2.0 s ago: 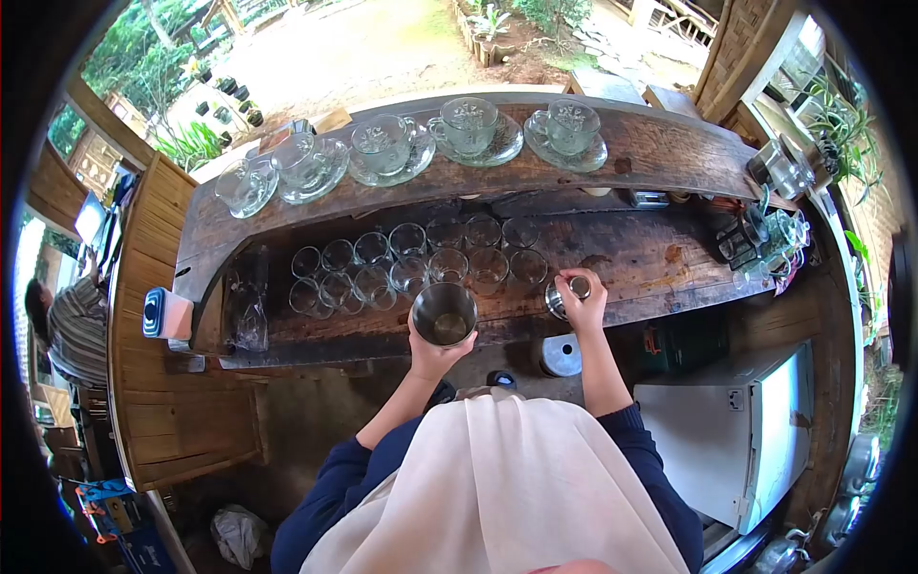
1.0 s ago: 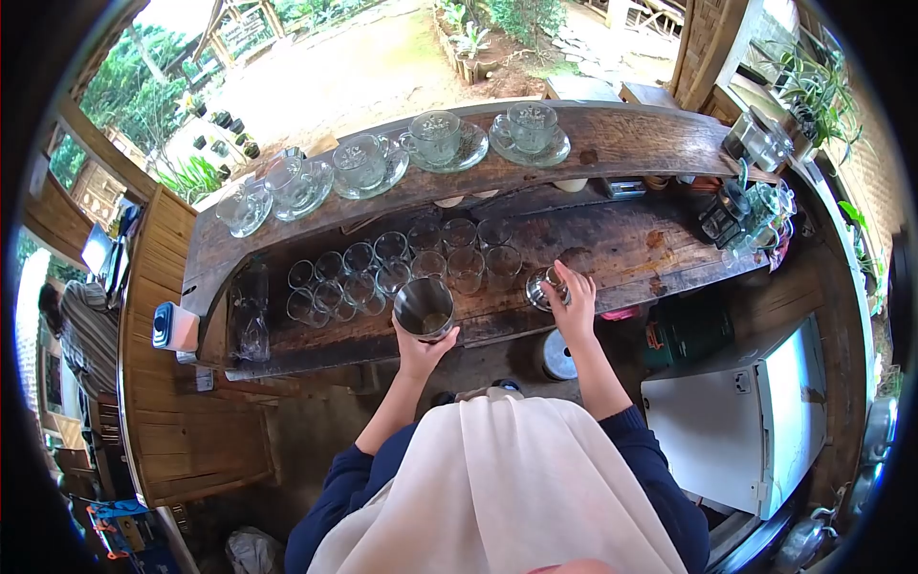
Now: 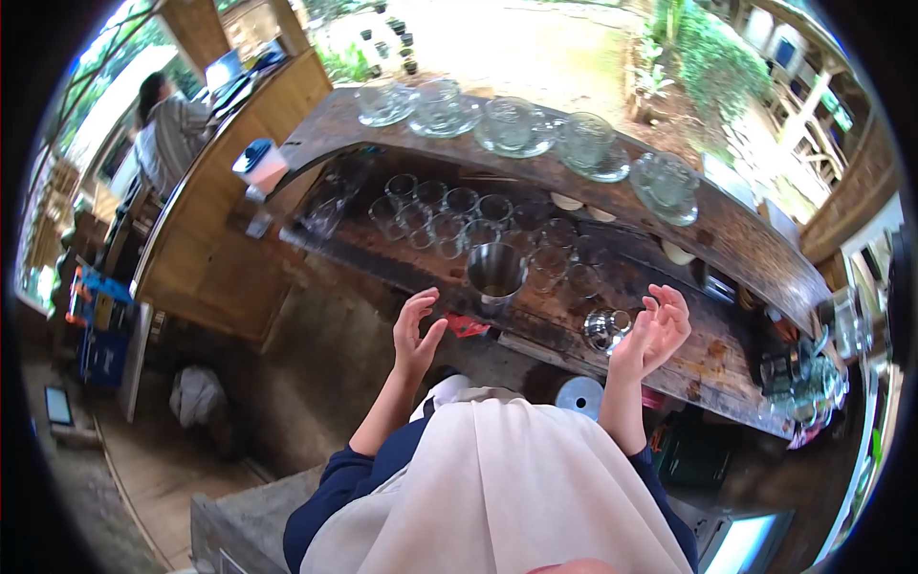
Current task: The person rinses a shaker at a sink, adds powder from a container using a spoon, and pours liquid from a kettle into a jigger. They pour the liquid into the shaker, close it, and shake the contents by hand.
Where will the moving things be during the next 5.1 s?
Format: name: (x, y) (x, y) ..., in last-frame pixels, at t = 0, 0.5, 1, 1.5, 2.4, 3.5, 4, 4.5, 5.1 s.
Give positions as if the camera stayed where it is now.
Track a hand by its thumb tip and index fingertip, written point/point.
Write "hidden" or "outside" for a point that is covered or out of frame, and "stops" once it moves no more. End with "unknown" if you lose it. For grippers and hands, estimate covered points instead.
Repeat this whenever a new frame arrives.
plastic container of orange powder: (265, 171) (265, 171) (265, 171) (273, 174) (277, 175) (278, 215) (290, 247) (295, 248) (322, 249)
blue container lid: (254, 155) (254, 155) (254, 155) (255, 155) (247, 156) (266, 241) (274, 268) (277, 270) (287, 232)
left hand: (447, 324)/(430, 297) (367, 305)/(363, 333) (291, 252)/(281, 249) (251, 166)/(228, 152) (240, 162)/(226, 149) (239, 224)/(268, 205) (253, 247)/(276, 235) (254, 244)/(282, 233) (269, 233)/(302, 223)
right hand: (642, 312)/(667, 305) (572, 285)/(573, 286) (335, 245)/(326, 227) (256, 200)/(270, 143) (250, 198)/(266, 147) (251, 235)/(259, 181) (323, 205)/(311, 199) (311, 197)/(304, 192) (283, 207)/(279, 203)

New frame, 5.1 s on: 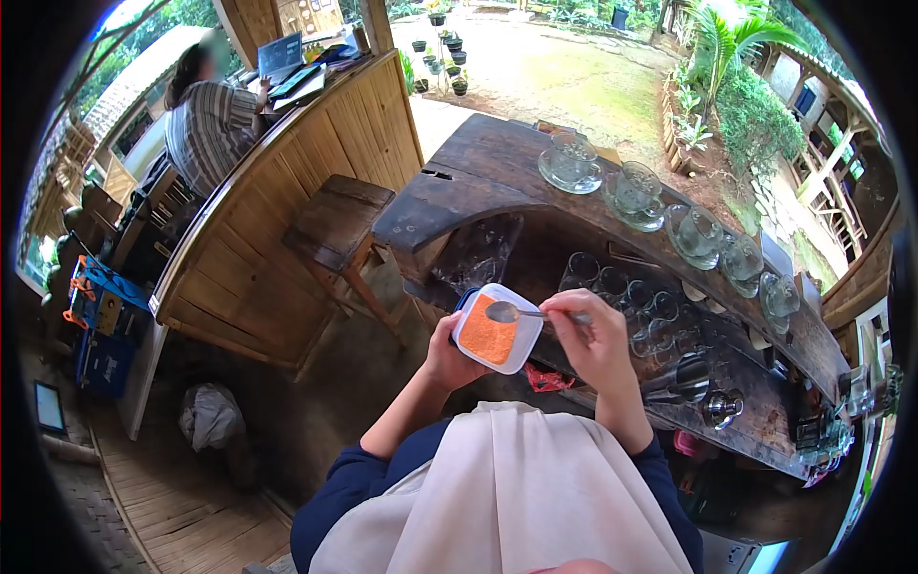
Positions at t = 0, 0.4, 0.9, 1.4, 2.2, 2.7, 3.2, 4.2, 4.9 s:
plastic container of orange powder: (496, 329) (563, 350) (613, 363) (638, 363) (641, 369) (638, 369) (637, 368) (645, 375) (646, 373)
blue container lid: (463, 306) (533, 318) (586, 333) (613, 338) (619, 340) (617, 338) (616, 337) (627, 340) (628, 338)
metal spoon: (531, 313) (599, 342) (645, 366) (672, 386) (672, 390) (670, 385) (670, 384) (681, 388) (682, 387)
left hand: (452, 310)/(500, 304) (526, 328)/(567, 326) (584, 343)/(610, 344) (609, 343)/(638, 346) (616, 347)/(642, 352) (613, 346)/(640, 351) (610, 345)/(641, 352) (621, 348)/(648, 355) (624, 344)/(650, 353)
right hand: (557, 311)/(554, 305) (609, 346)/(611, 334) (658, 369)/(658, 360) (689, 390)/(689, 382) (692, 392)/(692, 384) (690, 391)/(689, 383) (692, 387)/(690, 379) (698, 395)/(698, 387) (700, 391)/(700, 383)

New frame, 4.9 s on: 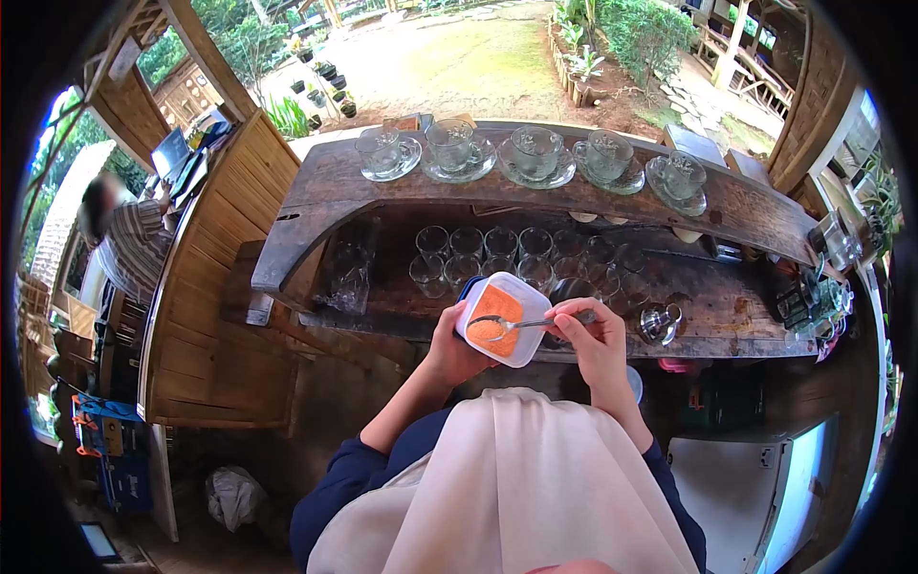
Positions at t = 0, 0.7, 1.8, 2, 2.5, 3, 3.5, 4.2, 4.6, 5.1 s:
plastic container of orange powder: (505, 320) (519, 319) (514, 314) (514, 309) (512, 303) (504, 314) (432, 313) (351, 327) (332, 310) (327, 299)
blue container lid: (466, 293) (484, 287) (480, 284) (479, 283) (480, 280) (470, 287) (418, 353) (344, 364) (290, 319) (292, 294)
metal spoon: (531, 323) (545, 321) (545, 320) (573, 310) (603, 314) (575, 309) (468, 314) hidden hidden hidden
left hand: (459, 301)/(505, 298) (479, 301)/(518, 299) (473, 296)/(514, 294) (473, 292)/(514, 290) (469, 289)/(511, 287) (460, 298)/(505, 289) (390, 317)/(435, 300) (314, 341)/(346, 312) (297, 321)/(280, 304) (310, 307)/(280, 281)
right hand: (558, 320)/(555, 311) (564, 326)/(563, 314) (576, 317)/(571, 312) (614, 310)/(611, 305) (624, 330)/(626, 323) (613, 317)/(613, 304) (507, 310)/(505, 305) (358, 373)/(346, 295) (338, 346)/(338, 285) (319, 329)/(315, 271)

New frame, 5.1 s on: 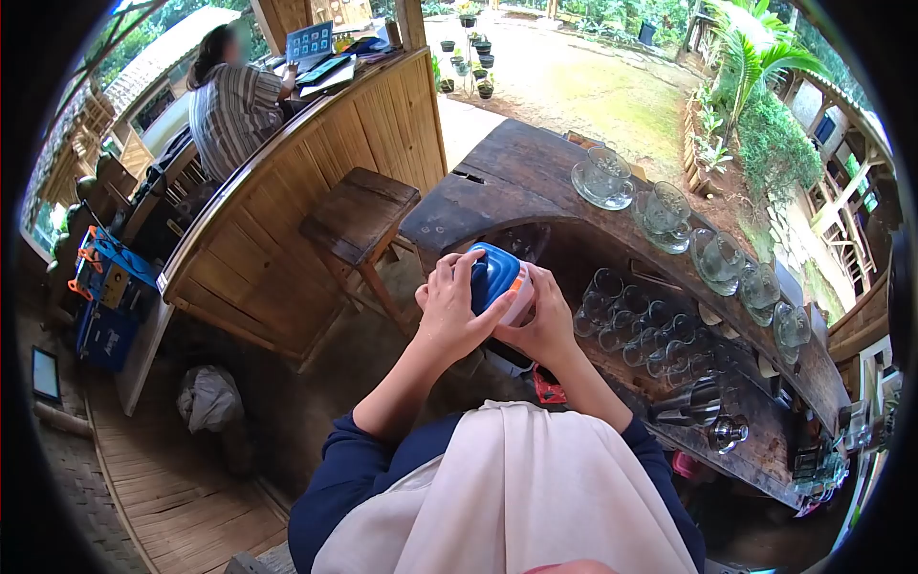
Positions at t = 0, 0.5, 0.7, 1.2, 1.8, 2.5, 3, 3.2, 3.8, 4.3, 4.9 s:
plastic container of orange powder: (514, 297) (500, 296) (493, 283) (461, 216) (465, 210) (455, 211) (441, 215) stops
blue container lid: (491, 276) (475, 272) (467, 260) (441, 193) (450, 186) (447, 185) (438, 188) stops
clear plastic bag: (522, 241) (522, 241) (522, 241) (522, 241) (522, 241) (522, 241) (522, 241) (522, 241) (508, 258) (501, 264) (502, 266)
left hand: (505, 300)/(476, 252) (492, 291)/(457, 251) (484, 279)/(445, 240) (453, 208)/(423, 180) (463, 198)/(435, 168) (466, 198)/(430, 169) (502, 278)/(518, 295) (496, 278)/(511, 287) (495, 281)/(505, 278) (477, 297)/(486, 285) (480, 306)/(480, 288)
right hand: (492, 325)/(524, 264) (473, 315)/(503, 255) (467, 302)/(495, 242) (437, 244)/(472, 186) (445, 228)/(472, 191) (518, 223)/(503, 238) (514, 271)/(508, 263) (510, 296)/(505, 280) (499, 297)/(500, 278) (492, 291)/(493, 276) (492, 296)/(499, 271)

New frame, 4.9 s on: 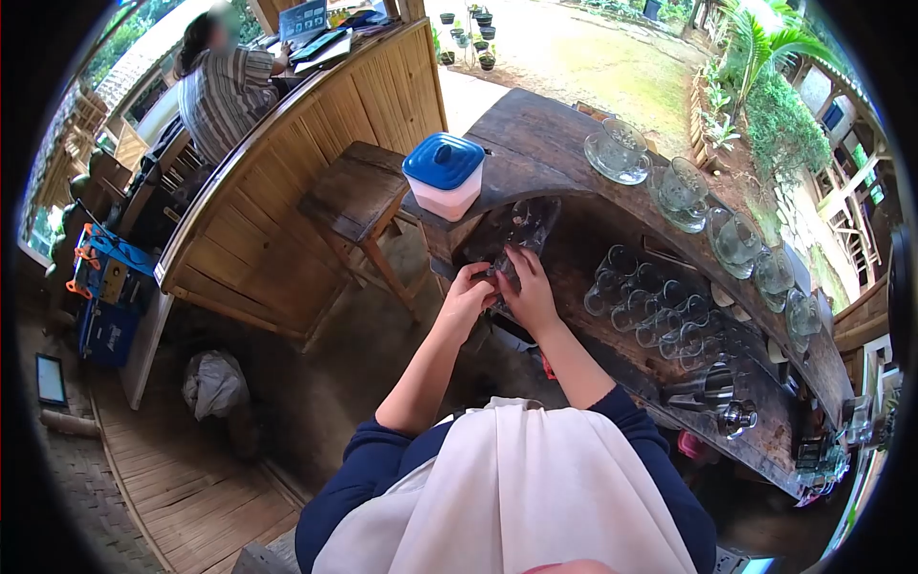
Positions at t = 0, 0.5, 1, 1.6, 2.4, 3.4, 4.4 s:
steel shaker cup: (706, 390) (706, 390) (706, 390) (706, 390) (706, 390) (693, 397) (712, 425)
left hand: (490, 284)/(488, 265) (479, 280)/(478, 259) (485, 277)/(486, 255) (484, 271)/(486, 253) (682, 362)/(705, 330) (686, 423)/(704, 372) (714, 450)/(730, 409)
right hand: (502, 273)/(510, 247) (507, 262)/(509, 247) (503, 248)/(503, 238) (511, 256)/(513, 244) (705, 365)/(719, 350) (684, 416)/(735, 399) (726, 426)/(749, 415)

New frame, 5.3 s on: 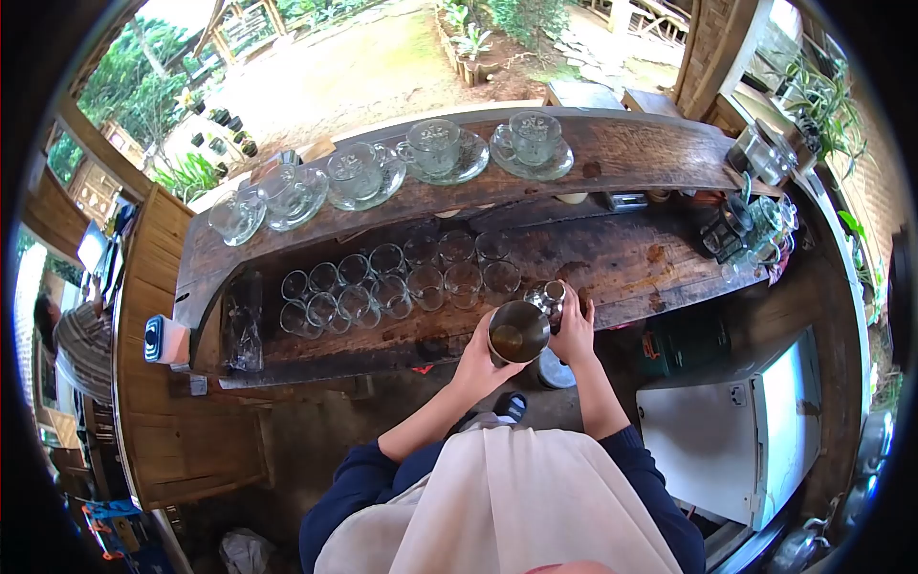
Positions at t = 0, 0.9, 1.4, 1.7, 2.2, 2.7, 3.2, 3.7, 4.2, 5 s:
steel shaker cup: (518, 333) (596, 313) (678, 295) (680, 284) (677, 269) (680, 265) (686, 260) (703, 262) stops
steel shaker lid: (546, 303) (638, 294) (695, 281) (698, 275) (702, 273) (712, 273) stops
clear plastic jigger: (733, 267) (733, 267) (733, 267) (733, 267) (733, 267) (733, 267) (733, 267) (736, 280) (710, 299) (707, 305)
left hand: (528, 364)/(500, 310) (618, 339)/(591, 301) (691, 321)/(674, 280) (695, 311)/(679, 271) (690, 296)/(676, 263) (692, 292)/(676, 261) (692, 302)/(674, 265) (731, 305)/(733, 278) (723, 312)/(723, 290) (719, 317)/(718, 296)
right hand: (539, 326)/(564, 282) (627, 322)/(645, 273) (684, 301)/(699, 266) (687, 293)/(702, 261) (689, 292)/(707, 258) (732, 272)/(753, 268) (732, 270)/(737, 265) (734, 291)/(743, 275) (737, 302)/(757, 275) (773, 238)/(764, 236)

